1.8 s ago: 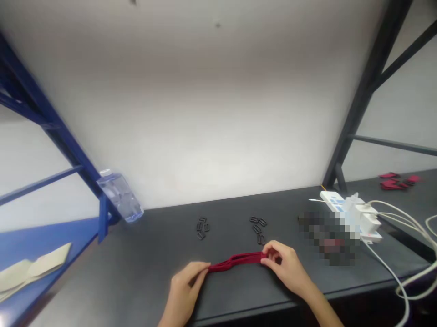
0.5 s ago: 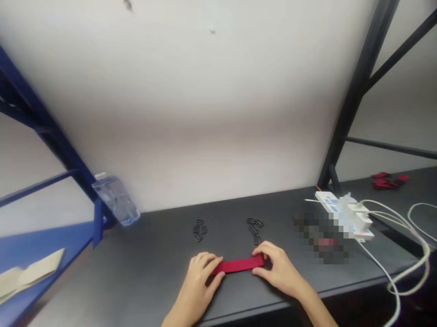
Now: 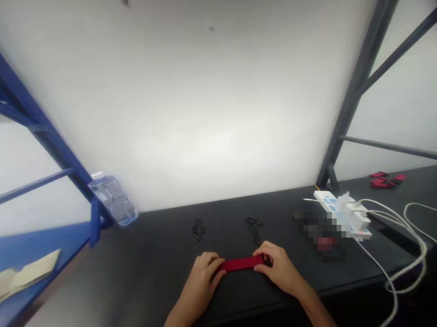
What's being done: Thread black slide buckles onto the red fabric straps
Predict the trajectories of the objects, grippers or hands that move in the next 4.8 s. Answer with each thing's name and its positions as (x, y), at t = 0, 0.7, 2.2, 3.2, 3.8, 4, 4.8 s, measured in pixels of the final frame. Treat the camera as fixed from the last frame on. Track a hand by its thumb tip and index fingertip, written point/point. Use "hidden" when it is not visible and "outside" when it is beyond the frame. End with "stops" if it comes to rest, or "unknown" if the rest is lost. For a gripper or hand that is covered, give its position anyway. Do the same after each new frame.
red fabric strap: (234, 264) (234, 265) (233, 265) (229, 266) (230, 263) (229, 242) (229, 231)
black slide buckle: (256, 239) (256, 239) (256, 239) (254, 232) (253, 229) (250, 224) (232, 225)
left hand: (225, 270)/(229, 262) (224, 272)/(228, 263) (227, 270)/(230, 263) (235, 279)/(236, 261) (246, 270)/(244, 262) (237, 246)/(234, 242) (230, 227)/(231, 236)
right hand: (257, 267)/(255, 260) (258, 268)/(255, 259) (256, 256)/(256, 256) (255, 233)/(254, 233) (256, 230)/(251, 231) (252, 226)/(248, 225) (231, 218)/(230, 223)

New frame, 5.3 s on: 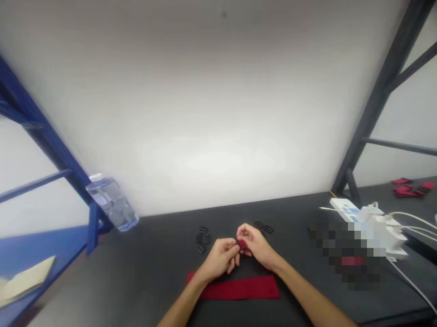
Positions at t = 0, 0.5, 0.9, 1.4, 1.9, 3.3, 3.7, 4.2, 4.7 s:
red fabric strap: (239, 246) (241, 239) (247, 237) (252, 236) (253, 234) (257, 250) (236, 247) (241, 244) (235, 249)
black slide buckle: (240, 242) (248, 230) (267, 226) (265, 229) (265, 226) hidden hidden hidden hidden
black plastic loop buckle: hidden hidden hidden (202, 239) (210, 240) (231, 244) stops
left hand: (242, 245)/(242, 255) (240, 245)/(241, 244) (227, 239)/(226, 239) (207, 240)/(209, 232) (216, 244)/(215, 240) (233, 243)/(232, 241) (234, 252)/(232, 235) (232, 244)/(231, 239) (233, 243)/(233, 241)
right hand: (238, 236)/(239, 237) (250, 225)/(252, 228) (269, 218)/(272, 223) (237, 251)/(233, 246) (240, 244)/(238, 247) (236, 242)/(239, 249) (234, 249)/(236, 238) (239, 237)/(241, 237) (237, 245)/(237, 240)

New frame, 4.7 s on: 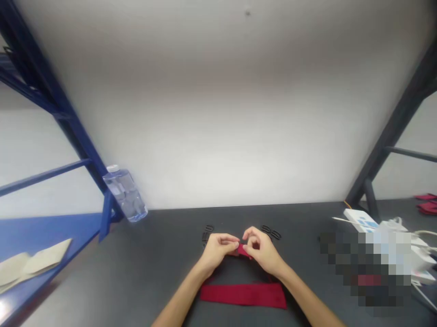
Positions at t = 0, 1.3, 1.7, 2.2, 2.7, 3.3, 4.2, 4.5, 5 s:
red fabric strap: (242, 251) (237, 246) (246, 250) (249, 249) (251, 247) (244, 252) (246, 250) (247, 247) (252, 244)
left hand: (240, 244)/(240, 242) (220, 241)/(219, 235) (242, 259)/(241, 241) (246, 257)/(246, 246) (245, 260)/(244, 242) (243, 249)/(243, 246) (246, 252)/(246, 245) (246, 249)/(246, 241) (249, 251)/(250, 249)
right hand: (244, 246)/(245, 241) (247, 256)/(245, 242) (263, 241)/(265, 241) (262, 246)/(262, 245) (267, 250)/(258, 245) (248, 251)/(253, 257) (249, 248)/(254, 254) (250, 241)/(251, 241) (261, 229)/(258, 233)

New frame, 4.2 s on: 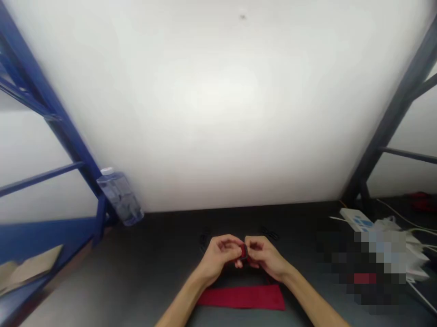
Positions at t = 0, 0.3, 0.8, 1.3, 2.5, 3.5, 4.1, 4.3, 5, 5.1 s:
red fabric strap: (244, 253) (244, 249) (250, 246) (239, 243) (235, 246) (243, 242) (241, 242) (239, 242) (239, 245) (240, 245)
black slide buckle: (244, 252) (245, 249) (246, 254) (244, 240) (243, 244) (244, 241) (246, 243) (245, 242) (248, 244) (250, 244)
left hand: (244, 254)/(244, 247) (244, 252)/(244, 244) (246, 254)/(247, 251) (243, 249)/(241, 239) (245, 254)/(242, 241) (243, 246)/(243, 253) (235, 238)/(236, 244) (233, 237)/(232, 245) (231, 244)/(229, 243) (231, 245)/(233, 244)
right hand: (246, 251)/(251, 257) (248, 243)/(249, 243) (258, 231)/(256, 235) (247, 238)/(248, 241) (245, 244)/(253, 240) (242, 252)/(241, 239) (243, 253)/(245, 239) (247, 253)/(250, 238) (254, 236)/(262, 233) (254, 236)/(262, 233)

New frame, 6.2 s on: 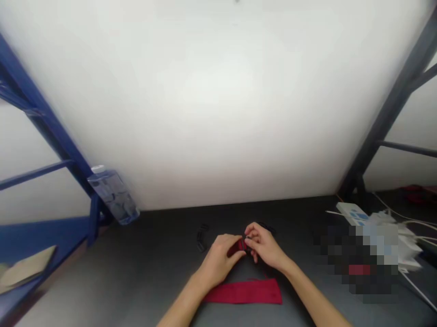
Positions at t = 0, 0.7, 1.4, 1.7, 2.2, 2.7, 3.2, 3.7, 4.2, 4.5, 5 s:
red fabric strap: (238, 245) (239, 246) (233, 234) (234, 232) (229, 232) stops
red fabric strap: (240, 290) (240, 290) (240, 290) (240, 290) (244, 288) (244, 279) (244, 247) (244, 245) (244, 246) (241, 245) (247, 244)
black slide buckle: (242, 244) (242, 245) (236, 232) (240, 230) stops
black plastic loop buckle: (247, 243) (247, 242) (247, 233) (247, 230) stops
black slide buckle: hidden hidden hidden hidden (264, 233) (260, 226) (255, 234) (250, 238) (249, 241) (243, 238) (245, 242)
left hand: (245, 255)/(245, 240) (241, 255)/(244, 243) (232, 237)/(237, 234) (232, 237)/(238, 231) (271, 317)/(267, 286) (258, 289)/(258, 280) (247, 249)/(245, 247) (244, 246)/(243, 245) (244, 245)/(245, 244) (242, 240)/(242, 244) (245, 245)/(241, 247)
right hand: (245, 240)/(248, 235) (247, 243)/(248, 240) (248, 243)/(235, 232) (258, 234)/(249, 226) (262, 236)/(262, 233) (263, 232)/(256, 221) (256, 229)/(260, 228) (252, 233)/(254, 231) (250, 235)/(253, 235) (246, 238)/(248, 235) (245, 239)/(247, 239)

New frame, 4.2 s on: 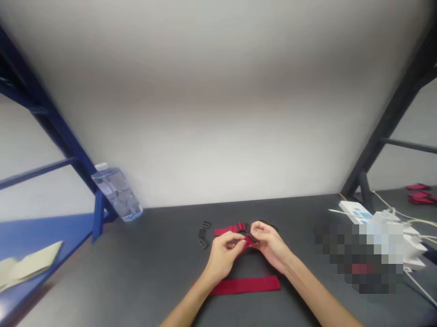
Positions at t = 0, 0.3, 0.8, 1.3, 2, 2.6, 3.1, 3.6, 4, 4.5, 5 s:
red fabric strap: (247, 243) (244, 242) (249, 241) (249, 239) (252, 241) (257, 240) (257, 241) (258, 240) (256, 240) (256, 241) (245, 242)
black slide buckle: (251, 238) (245, 235) (248, 239) (267, 225) (271, 237) hidden hidden hidden hidden hidden hidden
black plastic loop buckle: hidden hidden hidden hidden hidden (203, 230) (201, 230) (210, 227) (231, 237) (240, 238) (241, 240)
left hand: (246, 242)/(247, 241) (244, 237)/(244, 241) (247, 242)/(243, 244) (242, 245)/(239, 236) (235, 241)/(236, 237) (205, 231)/(205, 227) (204, 234)/(204, 227) (212, 231)/(210, 224) (232, 235)/(229, 229) (239, 240)/(237, 235) (241, 240)/(235, 236)
right hand: (252, 233)/(255, 232) (249, 235)/(250, 232) (248, 236)/(250, 236) (263, 219)/(266, 226) (243, 245)/(241, 244) (246, 240)/(247, 245) (246, 240)/(247, 247) (247, 240)/(248, 247) (247, 238)/(245, 243) (246, 241)/(245, 246) (244, 241)/(245, 244)

